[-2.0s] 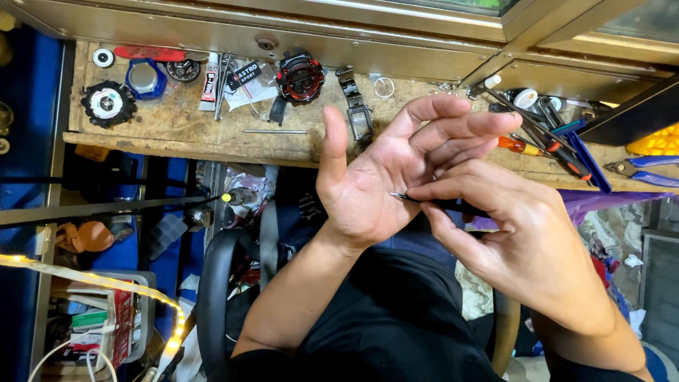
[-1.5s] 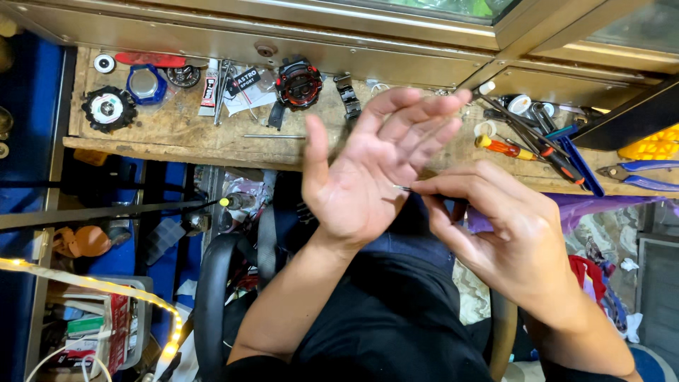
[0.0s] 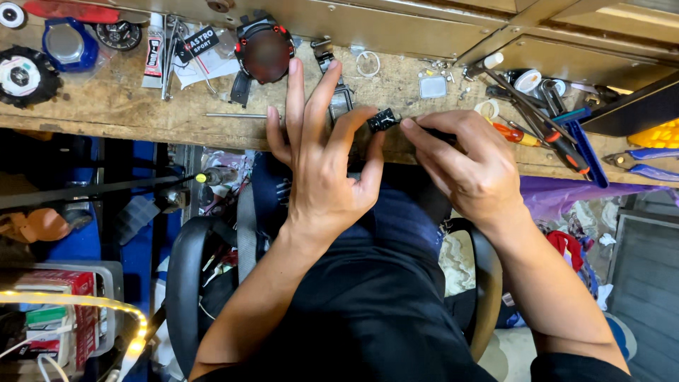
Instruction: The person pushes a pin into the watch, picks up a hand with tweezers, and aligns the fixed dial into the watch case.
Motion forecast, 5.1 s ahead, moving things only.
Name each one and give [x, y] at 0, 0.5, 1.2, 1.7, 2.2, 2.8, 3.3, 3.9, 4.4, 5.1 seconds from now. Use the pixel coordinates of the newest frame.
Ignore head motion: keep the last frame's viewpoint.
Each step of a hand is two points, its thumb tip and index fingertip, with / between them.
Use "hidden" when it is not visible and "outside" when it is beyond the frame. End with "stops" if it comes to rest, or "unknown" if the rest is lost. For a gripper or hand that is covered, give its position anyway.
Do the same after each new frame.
black tweezers: [440, 135] [440, 136] [441, 136] [441, 136] [438, 135] [440, 136] [441, 135] [446, 149] [432, 158] [430, 160]
left hand: [377, 138]/[376, 120] [378, 136]/[376, 120] [379, 136]/[376, 118] [380, 135]/[379, 118] [378, 132]/[390, 126] [378, 133]/[391, 129] [382, 129]/[385, 121] [380, 132]/[378, 116] stops

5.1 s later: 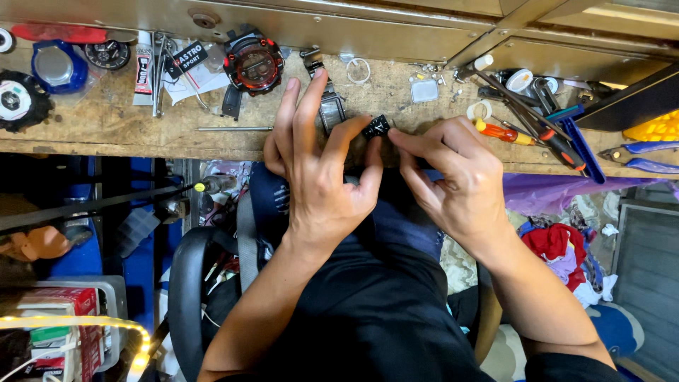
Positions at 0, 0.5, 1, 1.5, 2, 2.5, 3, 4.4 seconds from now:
black tweezers: [425, 164] [434, 154] [428, 141] [412, 154] [412, 154] [412, 154] [412, 154] hidden
small black watch dial with movement: [376, 126] [377, 126] [380, 129] [378, 132] [396, 106] [390, 108] [393, 97] [377, 127]
rectangular watch case with metal bracelet: [331, 110] [331, 110] [331, 110] [331, 110] [334, 116] [337, 122] [336, 122] [374, 126]
left hand: [374, 141]/[369, 124] [375, 139]/[370, 125] [375, 141]/[369, 128] [367, 154]/[359, 131] [352, 137]/[319, 116] [341, 146]/[317, 97] [361, 143]/[347, 119] [384, 161]/[376, 91]
right hand: [401, 148]/[395, 131] [409, 144]/[404, 128] [413, 136]/[416, 102] [395, 133]/[392, 128] [414, 118]/[415, 99] [402, 121]/[405, 102] [410, 111]/[411, 94] [388, 133]/[403, 112]

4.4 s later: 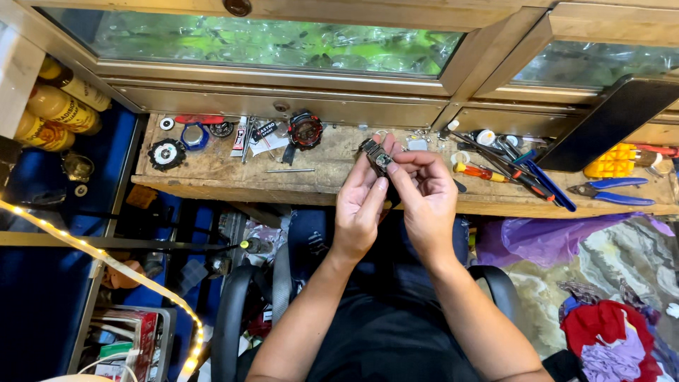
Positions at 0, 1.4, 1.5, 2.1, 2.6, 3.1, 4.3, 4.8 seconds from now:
small black watch dial with movement: [382, 160] [357, 169] [357, 168] [359, 172] [386, 189] [412, 216] [416, 230] [417, 232]
rectangular watch case with metal bracelet: [380, 159] [357, 170] [357, 169] [359, 173] [387, 191] [412, 217] [416, 231] [418, 233]
tiny watch crown pin: hidden hidden hidden hidden hidden [430, 207] [433, 230] [432, 231]
left hand: [387, 180]/[379, 138] [359, 176]/[361, 148] [358, 175]/[364, 149] [360, 178]/[365, 152] [385, 195]/[392, 168] [410, 220]/[423, 189] [414, 238]/[431, 202] [415, 240]/[433, 204]
right hand: [390, 164]/[398, 152] [416, 159]/[416, 150] [405, 157]/[405, 148] [401, 146]/[408, 147] [436, 187]/[438, 176] [439, 209]/[441, 198] [442, 236]/[450, 228] [437, 237]/[443, 229]

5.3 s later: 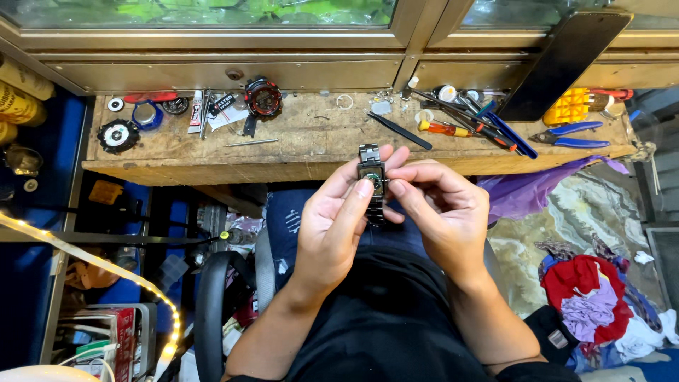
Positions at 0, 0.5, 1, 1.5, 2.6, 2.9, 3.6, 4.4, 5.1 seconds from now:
small black watch dial with movement: [372, 179] [380, 177] [386, 185] [364, 171] [339, 153] [342, 154] [360, 156] [364, 159] hidden
rectangular watch case with metal bracelet: [372, 179] [380, 177] [386, 184] [363, 171] [339, 153] [342, 154] [357, 153] [361, 156] [369, 160]
white plastic spacer ring: [424, 118] [424, 118] [424, 118] [424, 118] [413, 111] [412, 104] [359, 152] [362, 158] [370, 162]
left hand: [370, 185]/[387, 152] [379, 182]/[391, 150] [383, 190]/[399, 166] [362, 176]/[375, 150] [333, 157]/[341, 128] [336, 159]/[344, 129] [354, 160]/[359, 132] [362, 162]/[368, 130] [371, 162]/[382, 137]
right hand: [396, 185]/[397, 176] [402, 182]/[409, 171] [397, 192]/[408, 183] [380, 177]/[389, 174] [412, 117]/[416, 120] [413, 110]/[415, 107] [361, 163]/[360, 147] [367, 163]/[368, 146] [374, 165]/[383, 137]

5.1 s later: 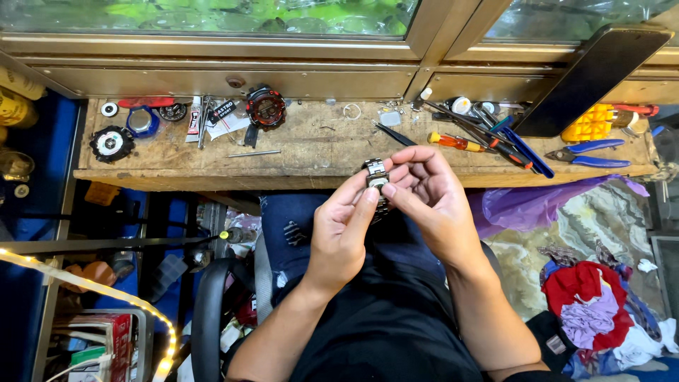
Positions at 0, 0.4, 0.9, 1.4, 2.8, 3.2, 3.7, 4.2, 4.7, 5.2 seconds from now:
rectangular watch case with metal bracelet: [378, 181] [376, 186] [379, 185] [370, 185] [344, 169] [353, 167] [367, 168] [375, 174] stops
silver rectangular case back: [389, 119] [389, 119] [389, 119] [389, 119] [389, 113] [361, 173] [370, 171] [378, 179] stops
white plastic spacer ring: [378, 183] [376, 187] [372, 187] [369, 186] [342, 170] [351, 165] hidden hidden hidden hidden
left hand: [380, 188]/[393, 159] [377, 188]/[390, 166] [378, 192]/[391, 171] [371, 188]/[385, 167] [338, 183]/[347, 144] [350, 183]/[352, 142] [371, 185]/[372, 149] [377, 189]/[378, 153] [378, 189]/[381, 157] [380, 187]/[385, 157]
right hand: [383, 186]/[392, 156] [380, 185]/[397, 171] [384, 185]/[402, 173] [381, 192]/[394, 171] [394, 113]/[394, 113] [373, 178]/[370, 164] [378, 179]/[386, 168] [381, 189]/[390, 177] [389, 187]/[395, 180] [391, 191]/[398, 179]

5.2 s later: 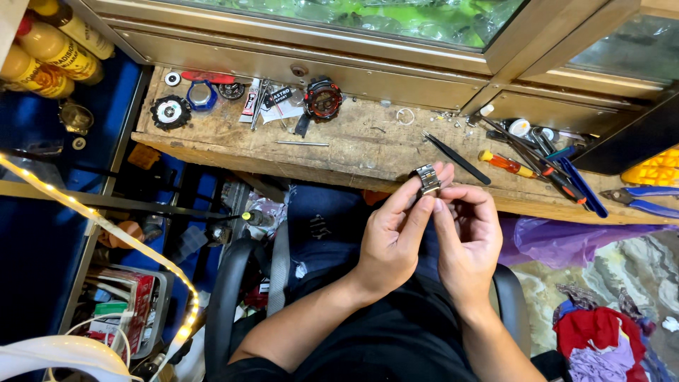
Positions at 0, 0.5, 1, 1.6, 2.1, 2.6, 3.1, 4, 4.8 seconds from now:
rectangular watch case with metal bracelet: [430, 185] [431, 188] [438, 200] [437, 207] [430, 209] [434, 204] [424, 198] [397, 181] [378, 215]
silver rectangular case back: [431, 190] [436, 193] [448, 203] hidden hidden hidden hidden hidden hidden
left hand: [432, 197]/[442, 167] [432, 196]/[447, 172] [443, 208]/[464, 190] [443, 213]/[461, 202] [447, 220]/[457, 215] [433, 210]/[453, 188] [426, 201]/[432, 172] [362, 151]/[366, 133] [362, 192]/[354, 156]
right hand: [437, 202]/[446, 191] [439, 203]/[448, 190] [441, 217]/[435, 210] [440, 230]/[450, 221] [434, 236]/[445, 233] [442, 227]/[447, 222] [432, 222]/[444, 219] [449, 232]/[448, 209] [407, 252]/[398, 243]

